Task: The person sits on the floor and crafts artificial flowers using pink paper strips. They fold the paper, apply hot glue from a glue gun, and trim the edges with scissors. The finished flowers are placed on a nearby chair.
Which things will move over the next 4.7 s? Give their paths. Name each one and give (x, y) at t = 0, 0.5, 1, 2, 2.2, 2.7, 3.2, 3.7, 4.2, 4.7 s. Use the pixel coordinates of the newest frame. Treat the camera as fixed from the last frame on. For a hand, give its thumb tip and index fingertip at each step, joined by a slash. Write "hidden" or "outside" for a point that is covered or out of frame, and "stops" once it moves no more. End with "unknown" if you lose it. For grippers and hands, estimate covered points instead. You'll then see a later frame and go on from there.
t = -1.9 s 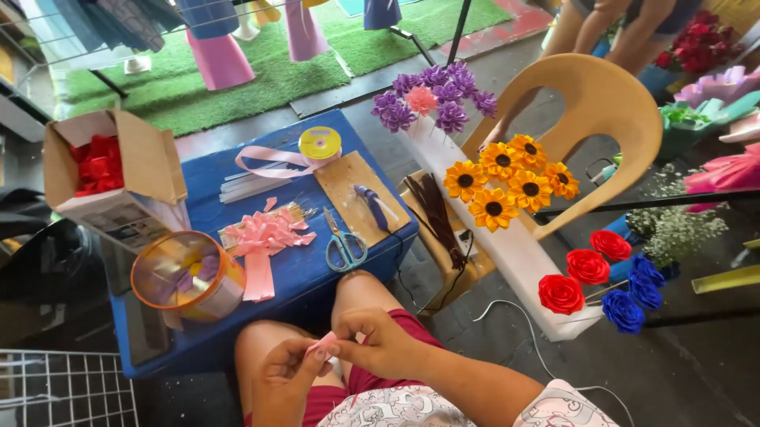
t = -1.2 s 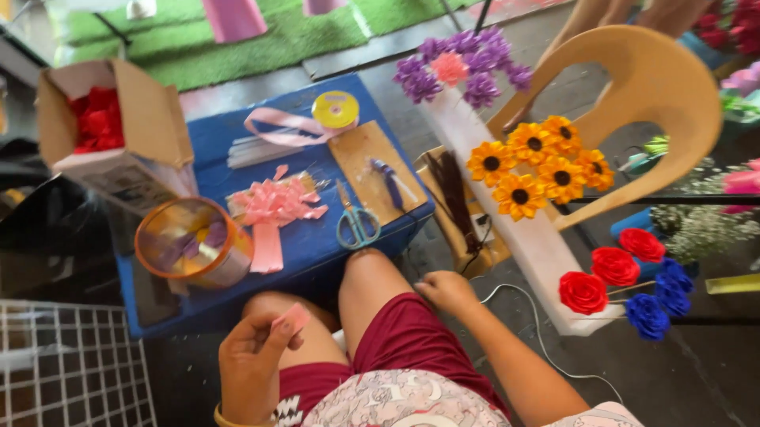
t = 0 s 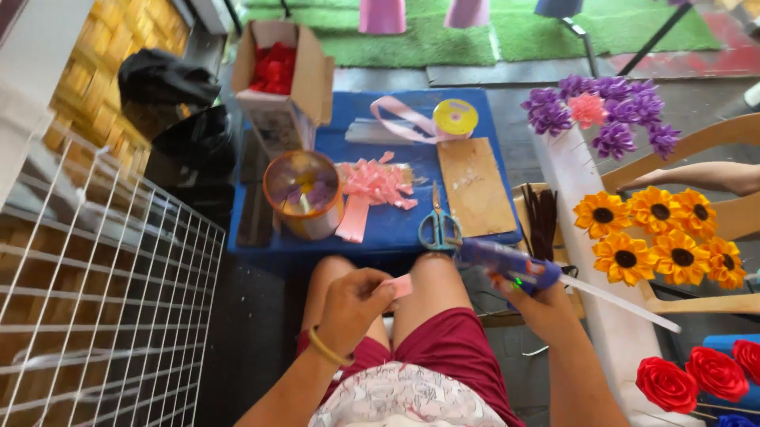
blue hot glue gun: (511, 264) (471, 332) (471, 329) (522, 209) (503, 188) (490, 190) stops
folded pink ribbon piece: (398, 286) (396, 298) (393, 303) (376, 290) (371, 284) (375, 280) (413, 311) (418, 335) (423, 344) (415, 337)
left hand: (394, 285)/(399, 287) (394, 300)/(398, 296) (398, 305)/(399, 301) (371, 291)/(371, 297) (365, 286)/(365, 284) (371, 282)/(370, 283) (406, 312)/(410, 301) (408, 333)/(419, 327) (405, 341)/(422, 345) (407, 340)/(422, 333)
right hand: (500, 281)/(498, 273) (471, 341)/(478, 325) (470, 340)/(482, 326) (514, 217)/(511, 223) (492, 195)/(497, 203) (488, 215)/(499, 215) (424, 323)/(421, 290) (434, 338)/(427, 326) (437, 329)/(423, 334) (429, 337)/(425, 332)

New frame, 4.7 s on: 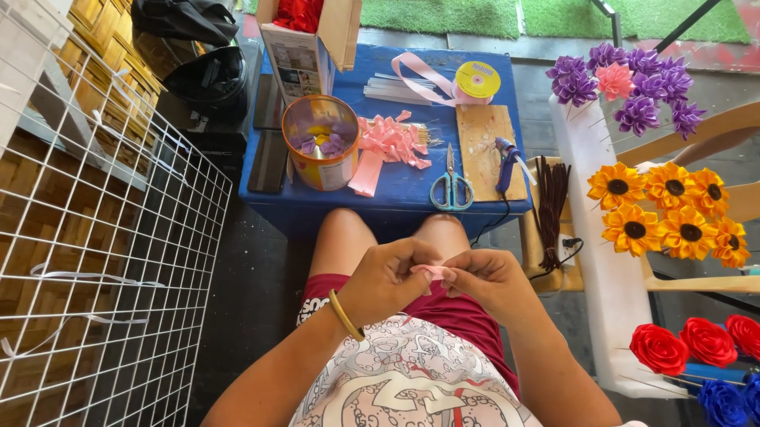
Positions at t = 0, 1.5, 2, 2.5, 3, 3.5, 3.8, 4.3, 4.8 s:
teal-handled scissors: (450, 183) (450, 183) (450, 183) (450, 183) (450, 183) (446, 182) (450, 186) (445, 280) (442, 278)
folded pink ribbon piece: (432, 273) (431, 265) (431, 260) (429, 258) (405, 248) (396, 226) (395, 224) (410, 231) (411, 238)
left hand: (426, 272)/(442, 265) (418, 260)/(419, 276) (430, 265)/(429, 238) (423, 252)/(424, 248) (410, 248)/(415, 249) (404, 223)/(408, 230) (403, 220)/(406, 231) (420, 230)/(425, 237) (423, 235)/(423, 240)
right hand: (444, 275)/(440, 271) (445, 267)/(442, 275) (445, 262)/(443, 273) (438, 261)/(433, 258) (447, 220)/(444, 232) (439, 195)/(456, 193) (446, 193)/(456, 199) (448, 299)/(435, 296) (447, 302)/(429, 294)

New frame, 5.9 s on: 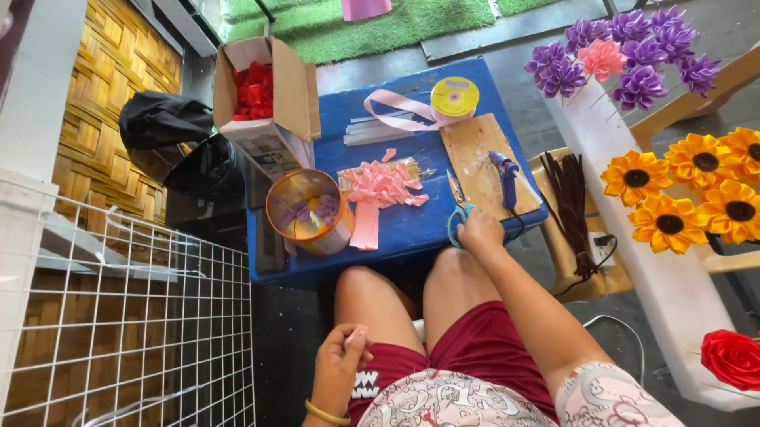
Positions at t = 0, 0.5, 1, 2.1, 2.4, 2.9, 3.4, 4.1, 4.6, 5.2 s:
folded pink ribbon piece: (355, 337) (375, 336) (404, 276) hidden hidden hidden hidden hidden hidden hidden
pink ribbon strip: hidden hidden hidden (361, 227) (361, 227) (363, 229) (417, 291) (413, 301) (426, 337) (422, 343)
left hand: (362, 333)/(368, 333) (381, 335)/(385, 333) (396, 335)/(365, 298) (381, 332)/(371, 303) (385, 334)/(369, 303) (376, 327)/(360, 305) (365, 316)/(378, 323) (417, 319)/(422, 302) (423, 339)/(428, 334) (408, 330)/(416, 331)
right hand: (457, 224)/(472, 220) (416, 295)/(415, 280) (408, 270)/(412, 268) (455, 268)/(468, 286) (377, 246)/(377, 240) (366, 236)/(366, 237) (426, 290)/(424, 288) (418, 327)/(415, 317) (433, 333)/(427, 327) (463, 320)/(438, 292)

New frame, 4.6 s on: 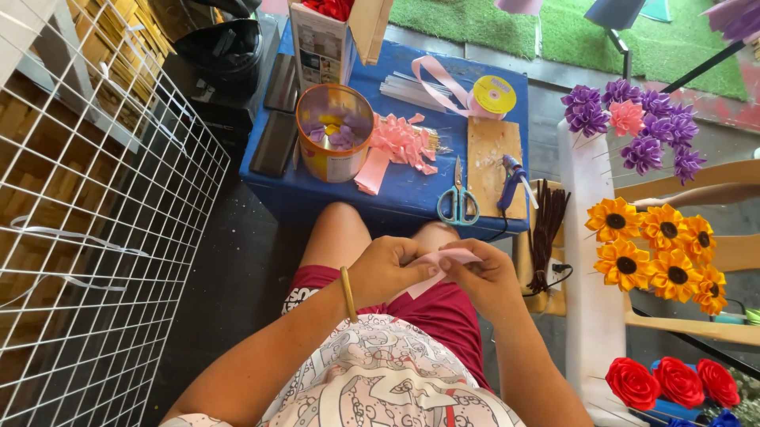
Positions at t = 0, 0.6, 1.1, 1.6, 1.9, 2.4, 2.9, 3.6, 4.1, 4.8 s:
pink ribbon strip: (437, 264) (436, 265) (437, 261) (437, 263) (441, 260) (431, 241) (432, 251) (428, 274) (427, 296) (434, 251)
left hand: (431, 266)/(433, 266) (427, 251)/(430, 257) (429, 252)/(431, 251) (429, 254)/(433, 249) (431, 253)/(436, 246) (426, 242)/(430, 238) (428, 246)/(431, 240) (426, 254)/(433, 252) (418, 286)/(415, 287) (429, 259)/(436, 243)
right hand: (444, 263)/(441, 256) (480, 258)/(465, 230) (442, 254)/(439, 259) (439, 256)/(441, 263) (441, 250)/(447, 253) (428, 273)/(430, 238) (442, 253)/(437, 256) (433, 263)/(431, 269) (425, 286)/(426, 288) (434, 264)/(453, 276)

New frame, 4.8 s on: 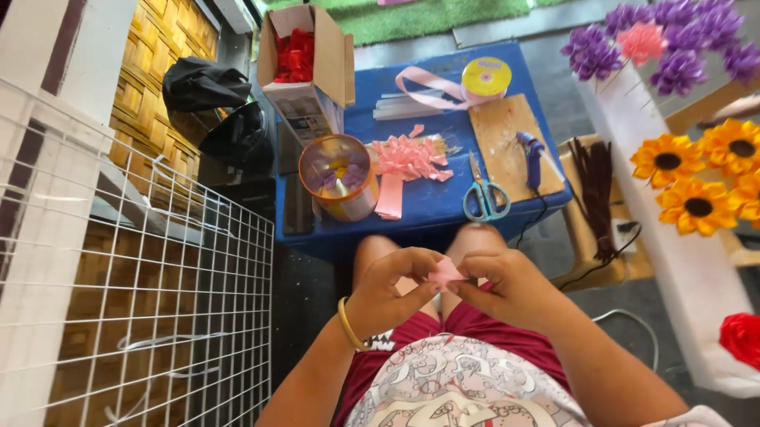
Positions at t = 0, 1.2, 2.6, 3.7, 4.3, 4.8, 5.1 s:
blue hot glue gun: (532, 154) (537, 147) (507, 287) (514, 286) (515, 284) (520, 233) (547, 163)
pink ribbon strip: (444, 274) (400, 267) (432, 276) (426, 269) (424, 268) (424, 265) (417, 255)
left hand: (442, 284)/(442, 267) (394, 268)/(393, 266) (423, 280)/(428, 277) (417, 276)/(418, 269) (417, 277)/(416, 267) (418, 270)/(413, 263) (415, 256)/(399, 233)
right hand: (452, 285)/(474, 292) (523, 158)/(529, 155) (503, 302)/(516, 283) (508, 303)/(519, 285) (509, 303)/(519, 284) (514, 255)/(517, 235) (541, 175)/(541, 177)

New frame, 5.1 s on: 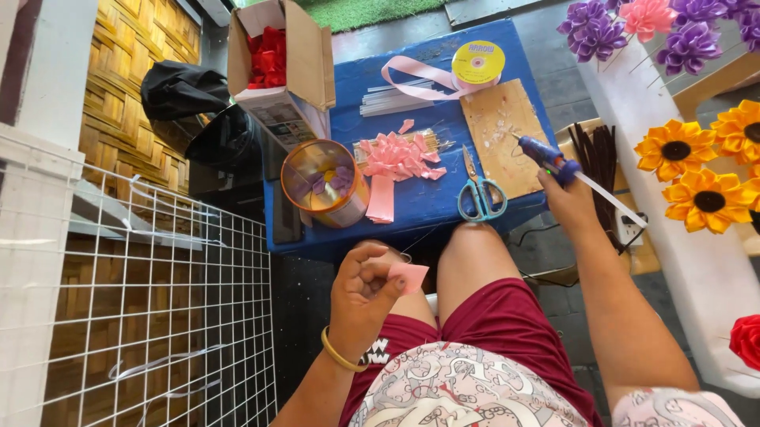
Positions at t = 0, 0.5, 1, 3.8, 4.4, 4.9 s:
blue hot glue gun: (547, 160) (516, 144) (524, 145) stops
pink ribbon strip: (407, 279) (403, 267) (434, 284) (459, 298) (436, 307) hidden
left hand: (405, 280)/(387, 255) (400, 269)/(387, 241) (430, 287)/(420, 256) unknown
right hand: (542, 173)/(542, 173) (505, 153)/(520, 157) (477, 262)/(465, 244) (462, 290)/(458, 287) (446, 314)/(443, 317) (479, 279)/(483, 281)

